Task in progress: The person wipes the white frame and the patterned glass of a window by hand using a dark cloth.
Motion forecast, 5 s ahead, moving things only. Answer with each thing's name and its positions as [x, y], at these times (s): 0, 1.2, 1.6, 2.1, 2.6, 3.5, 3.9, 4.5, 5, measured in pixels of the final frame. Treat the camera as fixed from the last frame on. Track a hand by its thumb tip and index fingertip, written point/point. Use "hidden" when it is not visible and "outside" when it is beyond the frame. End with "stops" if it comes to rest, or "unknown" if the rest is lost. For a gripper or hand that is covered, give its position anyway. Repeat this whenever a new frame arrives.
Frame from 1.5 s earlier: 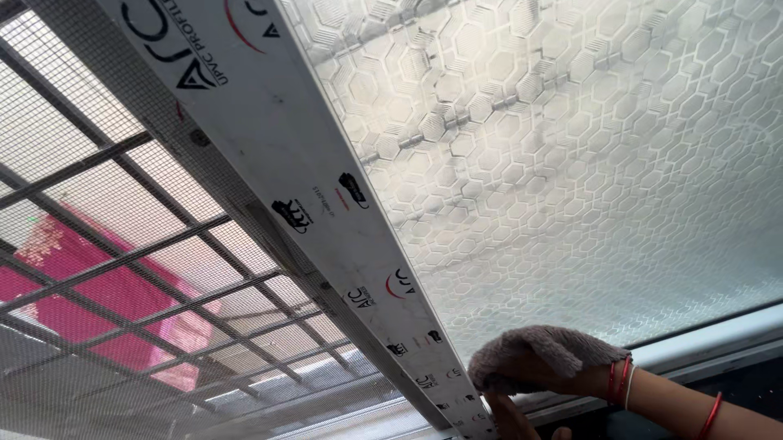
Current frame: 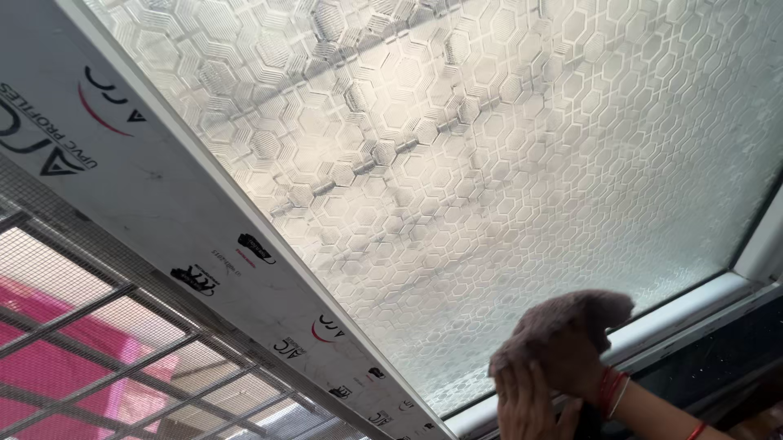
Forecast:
dark grey fluffy cloth: [560, 325] [621, 240] [576, 290] [622, 269] [543, 315] [433, 361] [477, 398] [492, 341] [571, 330]
left hand: [574, 403]/[527, 362] [639, 310]/[603, 271] [591, 347]/[535, 321] [632, 357]/[569, 309] [583, 378]/[526, 338] outside/[429, 434] outside/[472, 438] [555, 414]/[490, 383] [624, 404]/[570, 348]
right hand: [524, 362]/[515, 338] [581, 274]/[587, 238] [545, 336]/[534, 316] [581, 308]/[587, 285] [521, 351]/[509, 320] [411, 410]/[390, 385] [468, 437]/[435, 426] [480, 364]/[469, 336] [552, 350]/[563, 307]

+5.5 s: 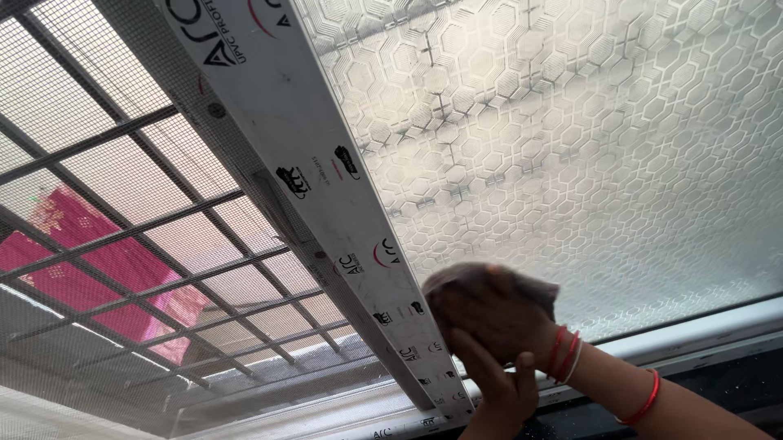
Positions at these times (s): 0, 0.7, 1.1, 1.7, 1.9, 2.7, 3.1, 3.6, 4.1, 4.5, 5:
dark grey fluffy cloth: [487, 297] [615, 239] [688, 226] [565, 266] [588, 260] [738, 208] [607, 252] [631, 245] [772, 201] outside outside
left hand: [525, 358]/[460, 331] [670, 335]/[608, 260] [734, 320]/[696, 244] [608, 339]/[548, 291] [639, 335]/[579, 285] [777, 306]/[718, 231] [644, 326]/[582, 278] [684, 325]/[625, 271] outside outside outside
right hand: [457, 338]/[438, 307] [580, 270]/[597, 218] [670, 222]/[713, 186] [536, 296]/[528, 266] [568, 282]/[561, 253] [677, 225]/[735, 176] [563, 294]/[559, 249] [610, 269]/[604, 233] [725, 225]/[762, 173] outside outside

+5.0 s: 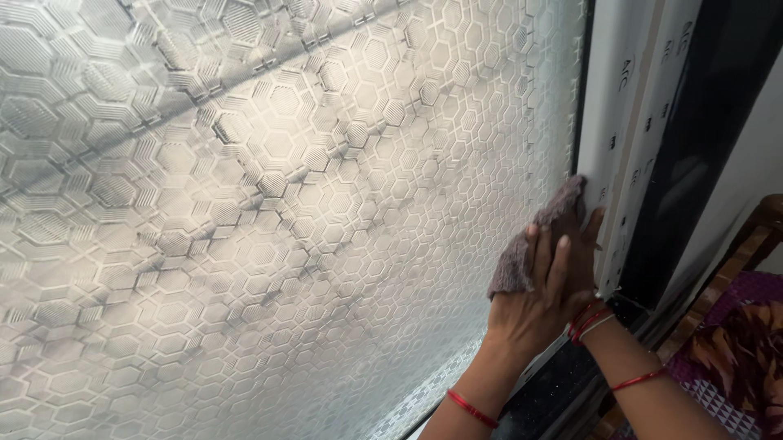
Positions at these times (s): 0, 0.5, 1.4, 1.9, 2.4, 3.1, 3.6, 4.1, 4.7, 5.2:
dark grey fluffy cloth: [542, 235] [542, 283] [540, 270] [501, 278] [446, 337] [462, 324] [464, 329] [332, 422] outside outside
left hand: [591, 298]/[560, 238] [587, 345]/[564, 288] [574, 351]/[547, 289] [531, 363]/[497, 312] [478, 411]/[435, 381] [496, 392]/[461, 353] [500, 409]/[472, 362] outside outside outside
right hand: [524, 239]/[543, 203] [530, 297]/[544, 263] [514, 294]/[545, 237] [467, 303]/[500, 242] [414, 372]/[422, 332] [436, 354]/[442, 322] [436, 359]/[437, 317] outside outside outside

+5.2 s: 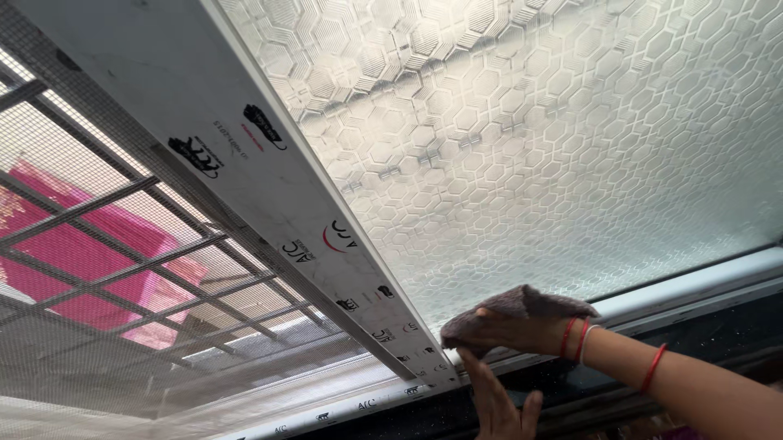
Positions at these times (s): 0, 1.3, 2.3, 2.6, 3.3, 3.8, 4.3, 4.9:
dark grey fluffy cloth: [514, 315] [528, 296] [614, 268] [565, 265] [696, 227] [756, 211] [726, 249] outside
left hand: [538, 393]/[482, 366] [548, 343]/[506, 317] [627, 335]/[614, 291] [575, 323]/[536, 291] [709, 284]/[711, 241] [776, 276]/outside [765, 301]/[778, 247] outside
right hand: [495, 355]/[455, 344] [495, 329]/[477, 300] [564, 294]/[563, 261] [512, 296]/[500, 267] [636, 246]/[675, 214] [699, 228]/[774, 197] [687, 261]/[728, 235] outside

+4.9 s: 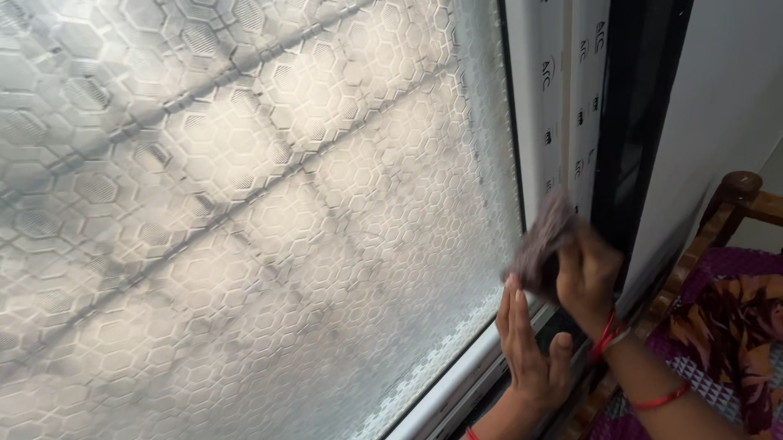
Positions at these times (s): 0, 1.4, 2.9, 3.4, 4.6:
dark grey fluffy cloth: [543, 248] [567, 265] [536, 330] [543, 314] [549, 300]
left hand: [565, 335]/[519, 291] [561, 301]/[527, 281] [560, 379]/[522, 343] [567, 369]/[533, 329] [571, 334]/[529, 299]
right hand: [564, 233]/[560, 215] [535, 283]/[553, 254] [534, 343]/[539, 327] [546, 328]/[555, 326] [548, 306]/[552, 301]

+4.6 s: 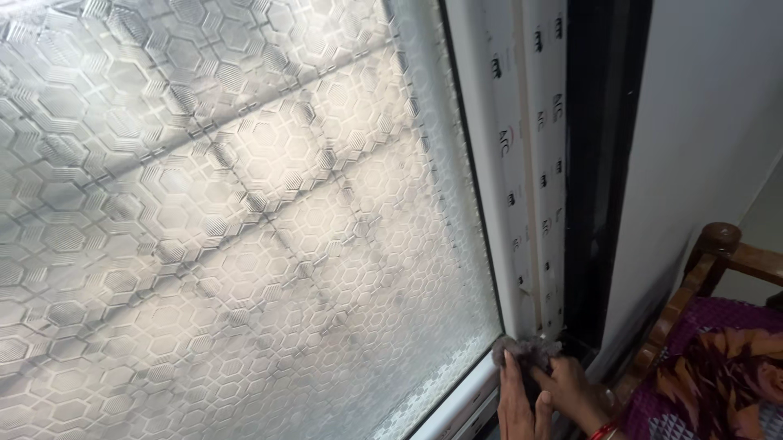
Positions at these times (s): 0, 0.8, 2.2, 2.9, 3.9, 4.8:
dark grey fluffy cloth: [526, 354] [520, 159] [536, 301] outside outside outside
left hand: [545, 391]/[506, 352] [545, 237]/[483, 181] [543, 345]/[511, 308] outside outside outside
right hand: [527, 361]/[531, 356] [490, 180]/[509, 147] [526, 316]/[531, 320] outside outside outside

